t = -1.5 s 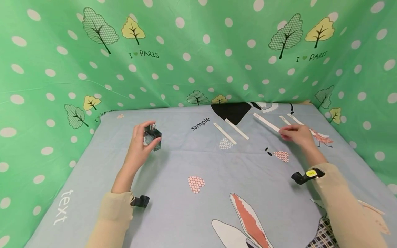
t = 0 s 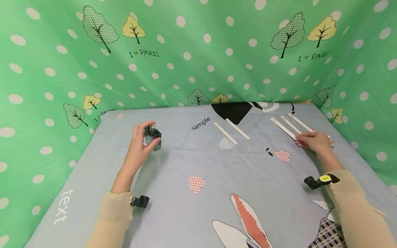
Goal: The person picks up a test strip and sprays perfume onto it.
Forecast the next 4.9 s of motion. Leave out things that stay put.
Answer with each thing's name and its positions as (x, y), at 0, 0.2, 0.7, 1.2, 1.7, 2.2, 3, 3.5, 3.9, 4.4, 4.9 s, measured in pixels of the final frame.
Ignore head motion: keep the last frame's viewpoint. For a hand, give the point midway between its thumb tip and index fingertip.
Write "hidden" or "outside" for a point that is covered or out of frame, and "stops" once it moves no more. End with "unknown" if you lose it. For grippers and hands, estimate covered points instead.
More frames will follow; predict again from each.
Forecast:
right hand: (296, 136) (297, 136) (299, 138) (300, 136) (297, 134) (288, 133) (269, 130) (259, 130) (252, 130) (249, 133) (247, 135)

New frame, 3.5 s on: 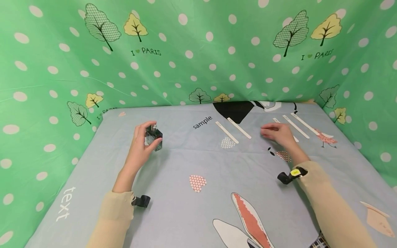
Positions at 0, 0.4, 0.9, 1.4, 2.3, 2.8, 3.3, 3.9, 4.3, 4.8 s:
white paper test strip: (239, 128) (239, 128) (239, 128) (239, 128) (239, 127) (240, 127) (238, 124) (231, 120) (224, 119) (215, 119)
right hand: (261, 129) (254, 130) (250, 132) (249, 134) (248, 136) (248, 135) (248, 131) (242, 126) (236, 125) (228, 124)

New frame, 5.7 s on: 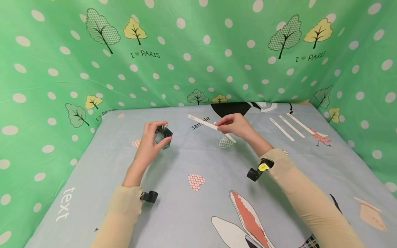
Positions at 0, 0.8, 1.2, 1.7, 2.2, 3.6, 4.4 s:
white paper test strip: (203, 122) (209, 120) (218, 119) (230, 121) (242, 123) (272, 131) (273, 133)
left hand: (166, 130) (162, 128) (160, 130) stops
right hand: (216, 127) (221, 126) (229, 125) (241, 127) (252, 129) (280, 137) (285, 137)

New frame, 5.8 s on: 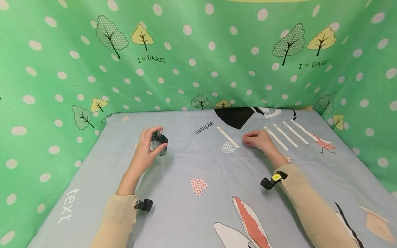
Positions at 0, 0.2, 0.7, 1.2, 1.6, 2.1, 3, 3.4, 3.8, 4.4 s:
dark glass perfume bottle: (159, 142) (160, 142) (161, 142) (162, 142) (165, 143) (169, 140) (172, 139) (175, 138) (175, 139) (167, 140)
white paper test strip: (228, 137) (228, 137) (227, 136) (225, 137) (223, 133) (212, 129) (203, 128) (201, 128) (202, 127) (219, 123)
left hand: (161, 136) (161, 136) (162, 136) (163, 136) (166, 137) (171, 135) (174, 133) (177, 133) (178, 132) (169, 134)
right hand: (242, 137) (239, 140) (236, 145) (237, 144) (235, 139) (224, 136) (217, 135) (215, 135) (216, 134) (232, 131)

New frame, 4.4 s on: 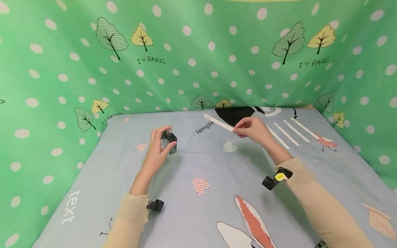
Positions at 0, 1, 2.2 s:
white paper test strip: (220, 123) (258, 130) (265, 139)
right hand: (233, 131) (269, 137) (276, 148)

